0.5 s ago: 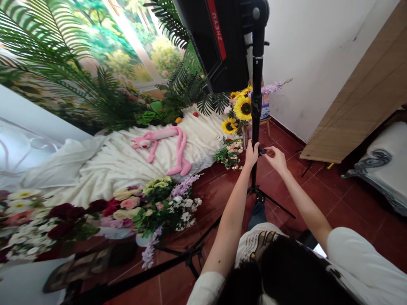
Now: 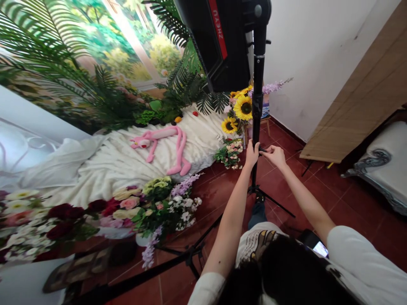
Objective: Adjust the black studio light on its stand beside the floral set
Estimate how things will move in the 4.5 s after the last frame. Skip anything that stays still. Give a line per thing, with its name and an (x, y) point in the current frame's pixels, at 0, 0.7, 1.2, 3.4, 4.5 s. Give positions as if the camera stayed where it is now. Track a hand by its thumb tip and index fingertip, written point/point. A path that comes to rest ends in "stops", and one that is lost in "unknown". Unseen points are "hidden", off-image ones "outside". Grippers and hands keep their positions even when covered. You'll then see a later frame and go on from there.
black studio light with red stripe on stand: (228, 47) (228, 45) (228, 46) (241, 189) (241, 189)
left hand: (258, 141)/(257, 140) (258, 142)/(257, 140) (258, 142)/(257, 141) (94, 286)/(80, 293) outside/(70, 299)
right hand: (259, 151)/(266, 154) (265, 148)/(265, 158) (266, 145)/(266, 161) (68, 283)/(91, 277) (88, 300)/(85, 289)

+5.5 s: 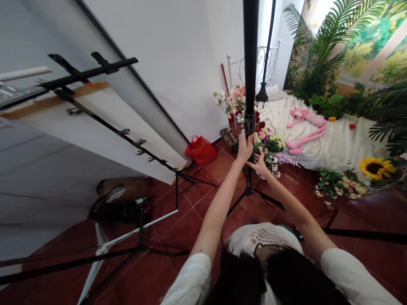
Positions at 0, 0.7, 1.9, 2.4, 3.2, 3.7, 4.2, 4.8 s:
black studio light with red stripe on stand: (375, 236) (375, 236) (375, 236) (375, 236) (375, 236) (375, 236) (375, 236) outside
black studio light with bowl reflector on stand: (251, 68) (250, 66) (251, 69) (250, 73) (251, 68) (310, 178) stops
left hand: (250, 134)/(252, 132) (252, 134)/(253, 132) (251, 148)/(252, 150) (251, 147)/(253, 149) (255, 150)/(251, 146) (280, 183)/(274, 174) (394, 211)/(392, 208) outside
right hand: (245, 160)/(253, 148) (256, 144)/(254, 151) unknown

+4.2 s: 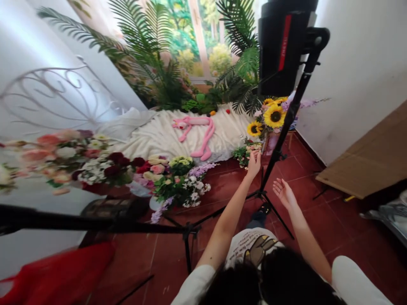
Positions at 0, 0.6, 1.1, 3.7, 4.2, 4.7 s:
black studio light with red stripe on stand: (286, 49) (280, 53) (281, 51) (269, 99) (270, 96) (269, 96)
left hand: (259, 153)/(259, 151) (281, 142)/(282, 147) (282, 142)/(281, 147) (271, 142)/(280, 147) (273, 141)/(281, 150) (275, 142)/(281, 150)
right hand: (280, 179)/(278, 179) (286, 157)/(283, 158) (286, 156)/(286, 157) (274, 144)/(280, 138) (284, 159)/(285, 156) (285, 152)/(286, 157)

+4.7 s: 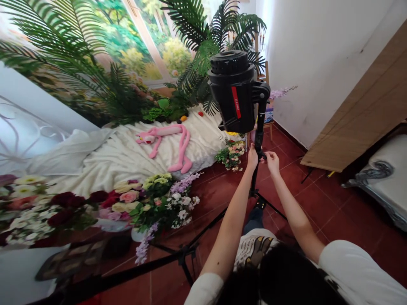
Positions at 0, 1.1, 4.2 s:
black studio light with red stripe on stand: (235, 93) (235, 93) (240, 192)
right hand: (265, 150)/(267, 154) (263, 155)/(265, 157) (43, 286)/(71, 267)

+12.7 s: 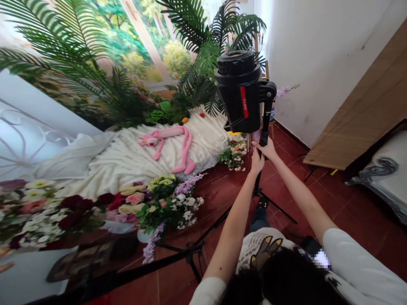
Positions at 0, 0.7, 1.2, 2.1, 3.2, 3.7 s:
black studio light with red stripe on stand: (242, 93) (239, 66) (239, 44) stops
right hand: (252, 141)/(260, 141) (254, 130)/(259, 129) (254, 115)/(258, 114) (269, 159)/(270, 153) (271, 156)/(271, 155) (268, 155)/(271, 158)

